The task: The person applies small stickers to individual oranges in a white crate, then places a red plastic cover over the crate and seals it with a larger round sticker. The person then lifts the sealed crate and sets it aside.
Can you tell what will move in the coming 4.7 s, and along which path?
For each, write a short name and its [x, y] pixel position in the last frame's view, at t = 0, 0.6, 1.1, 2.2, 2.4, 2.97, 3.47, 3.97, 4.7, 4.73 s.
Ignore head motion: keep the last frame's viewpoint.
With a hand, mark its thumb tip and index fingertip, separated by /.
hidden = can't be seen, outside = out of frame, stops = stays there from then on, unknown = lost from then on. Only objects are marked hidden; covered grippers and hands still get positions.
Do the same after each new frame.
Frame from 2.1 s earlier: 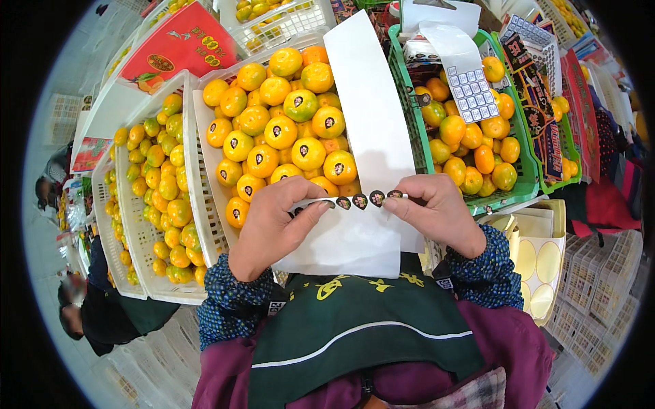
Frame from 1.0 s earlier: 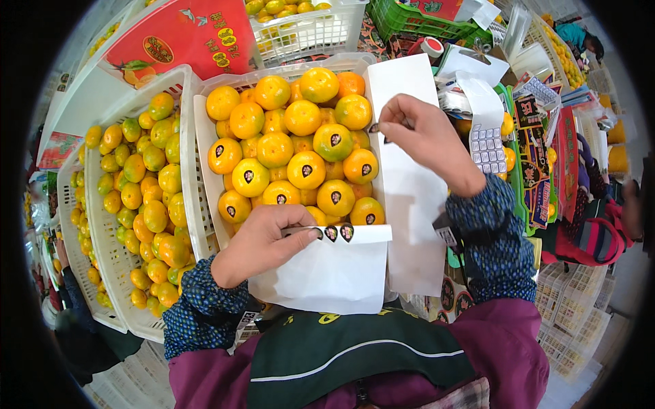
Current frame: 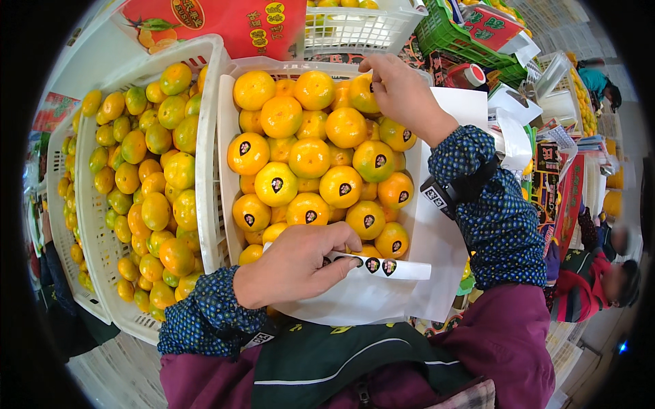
white sticker backing sheet: [353, 291] [347, 281] [341, 278] [348, 285] [355, 285] [367, 267] [352, 272] [340, 272] [368, 269] [368, 269]
small black teardrop sticker: [389, 267] hidden hidden [347, 122] stops
small black teardrop sticker: [372, 265] [364, 244] hidden hidden [310, 158] stops
small black teardrop sticker: hidden hidden hidden hidden hidden [375, 234] [371, 242] [346, 172] [313, 87] [311, 87]
left hand: [353, 264]/[348, 255] [346, 247]/[338, 242] [340, 237]/[332, 237] [351, 252]/[346, 247] [348, 251]/[343, 245] [350, 246]/[346, 228] [346, 244]/[338, 238] [347, 247]/[343, 237] [355, 256]/[352, 245] [355, 257]/[352, 245]
right hand: [377, 83]/[366, 68] [376, 241]/[374, 233] [376, 231]/[374, 226] [313, 157]/[301, 144] [317, 169]/[313, 147] [393, 241]/[392, 229] [377, 239]/[374, 227] [373, 227]/[371, 226] [319, 80]/[323, 65] [318, 79]/[321, 63]

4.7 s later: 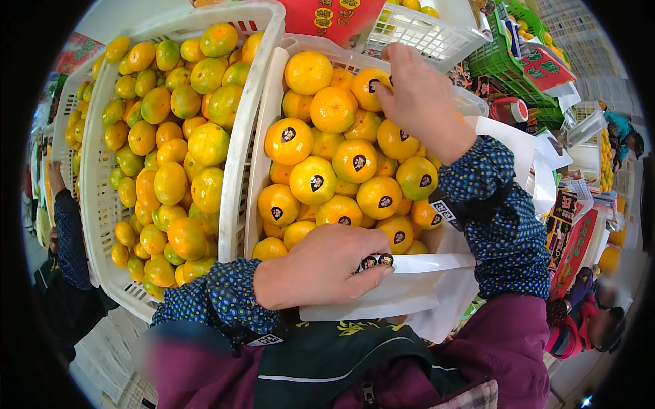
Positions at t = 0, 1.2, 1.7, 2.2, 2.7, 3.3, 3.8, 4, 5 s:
white sticker backing sheet: [394, 288] [384, 271] [380, 265] [377, 267] [382, 268] [373, 270] [377, 277] [378, 277] [394, 271]
small black teardrop sticker: hidden hidden [410, 228] [410, 230] [416, 232] [409, 235] [355, 88] [316, 71] [375, 85]
left hand: [384, 274]/[382, 260] [376, 258]/[379, 235] [381, 262]/[382, 223] [365, 238]/[384, 221] [372, 247]/[388, 204] [367, 232]/[369, 225] [375, 250]/[379, 240] [377, 252]/[381, 242] [357, 223]/[358, 214]
right hand: [380, 79]/[386, 62] [420, 251]/[418, 239] [436, 243]/[432, 229] [422, 244]/[419, 230] [421, 238]/[426, 231] [422, 232]/[424, 225] [370, 94]/[371, 90] [326, 70]/[328, 67] [418, 241]/[421, 214]

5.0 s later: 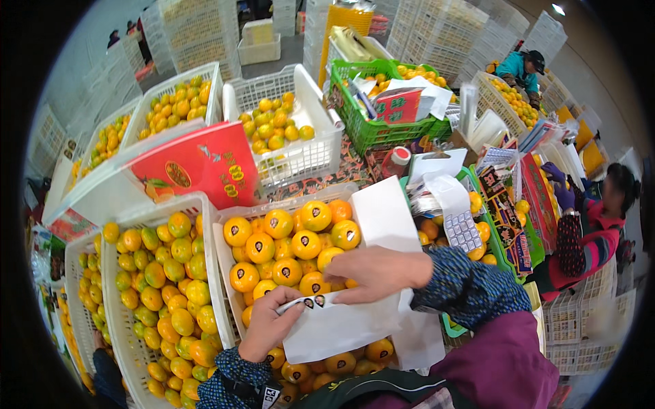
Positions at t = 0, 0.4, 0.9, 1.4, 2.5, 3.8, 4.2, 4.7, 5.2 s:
white sticker backing sheet: [340, 325] [359, 330] [470, 217] stops
white crate of stickered oranges: [307, 291] [307, 291] [307, 291] [307, 291] [307, 291] [325, 307] [333, 310] [337, 313] [337, 313]
red cover flap with yellow lettering: [397, 251] [397, 251] [397, 251] [363, 290] [341, 297] [369, 298] [374, 303] [379, 299] [385, 298]
red cover flap with green lettering: hidden hidden hidden hidden hidden [268, 335] [268, 335] [269, 338] [271, 357]
left hand: [302, 307]/[301, 302] [319, 324]/[323, 298] [309, 357]/[314, 345] [317, 368]/[320, 356] [298, 387]/[287, 374] [309, 401]/[307, 395] outside/[315, 408] [292, 396]/[285, 387] [292, 403]/[286, 391]
right hand: [337, 297]/[336, 281] [417, 314]/[411, 308] [457, 277]/[443, 266] [366, 284]/[362, 260] [279, 219]/[288, 192] [304, 215]/[315, 208] [310, 214]/[320, 205] [366, 282]/[372, 251] [373, 287]/[380, 258]

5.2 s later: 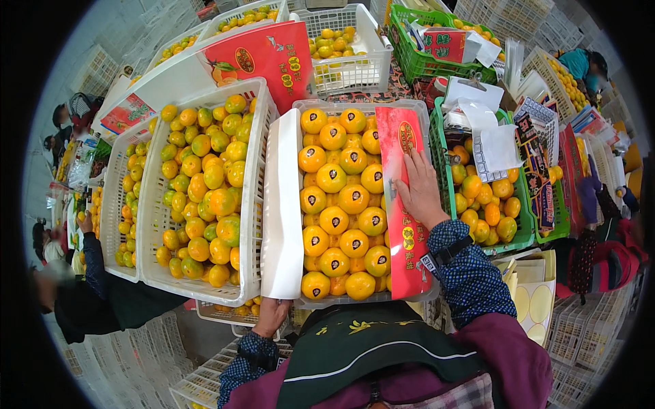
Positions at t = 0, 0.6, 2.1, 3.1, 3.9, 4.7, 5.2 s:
red cover flap with yellow lettering: [406, 202] [409, 201] [406, 196] [403, 200] [401, 208] [421, 214] [445, 210]
red cover flap with green lettering: [283, 204] [282, 207] [324, 175] [346, 195] [346, 217] [350, 217] [380, 212]
left hand: [289, 294]/[288, 280] [297, 267]/[296, 253] [327, 264]/[335, 223] [347, 160]/[342, 131] [383, 169]/[389, 146] [378, 167]/[387, 144] [454, 165]/[473, 139]
right hand: [397, 182]/[408, 155] [400, 182]/[410, 154] [398, 186]/[408, 156] [389, 186]/[401, 158] [395, 193]/[410, 167] [402, 266]/[417, 245] [446, 293]/[460, 279]

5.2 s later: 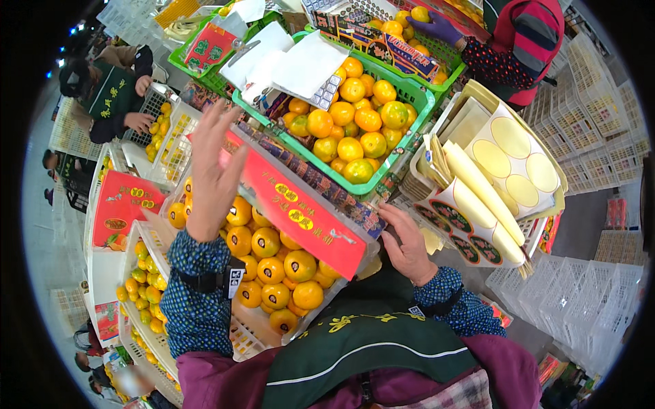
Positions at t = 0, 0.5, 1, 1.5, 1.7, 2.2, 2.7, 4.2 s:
white sticker backing sheet: [309, 64] [309, 60] [394, 58] [374, 78] [394, 104] [385, 130] [380, 138] [333, 88]
red cover flap with green lettering: [217, 258] [205, 239] [188, 211] stops
left hand: [245, 151]/[233, 114] [324, 75]/[317, 68] [391, 65]/[390, 57] [424, 116]/[423, 106] [381, 87]/[375, 54] [373, 100]/[369, 88] [369, 99]/[365, 95] [197, 211]/[201, 190]
right hand: [383, 236]/[381, 213] [411, 222]/[401, 205] [448, 146]/[439, 122] [429, 101]/[428, 89] [428, 99]/[426, 94] [417, 113]/[414, 98] [405, 106]/[406, 93] [369, 188]/[365, 184]

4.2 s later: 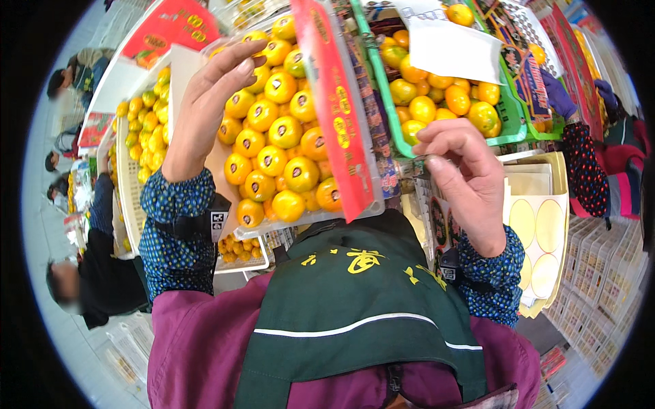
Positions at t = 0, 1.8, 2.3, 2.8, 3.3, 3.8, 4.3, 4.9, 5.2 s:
red cover flap with yellow lettering: [336, 107] [336, 107] [334, 100] [323, 103] [320, 101] [319, 103] [318, 101] [323, 109] [326, 104]
red cover flap with green lettering: [203, 148] [203, 148] [250, 128] [248, 127] [242, 124] [241, 129] [242, 111] [244, 124] [243, 128]
left hand: [245, 62]/[263, 45] [182, 155]/[183, 131] [249, 110]/[237, 87] [262, 90]/[250, 66] [283, 68]/[275, 41] [282, 63]/[280, 40] [275, 69]/[277, 45] [278, 54]/[282, 31] [278, 50]/[283, 29]
right hand: [428, 160]/[428, 155] [292, 204]/[290, 189] [339, 110]/[348, 78] [303, 94]/[311, 61] [288, 77]/[296, 49] [294, 69]/[303, 37] [290, 76]/[300, 45] [283, 68]/[293, 45] [292, 108]/[304, 79]

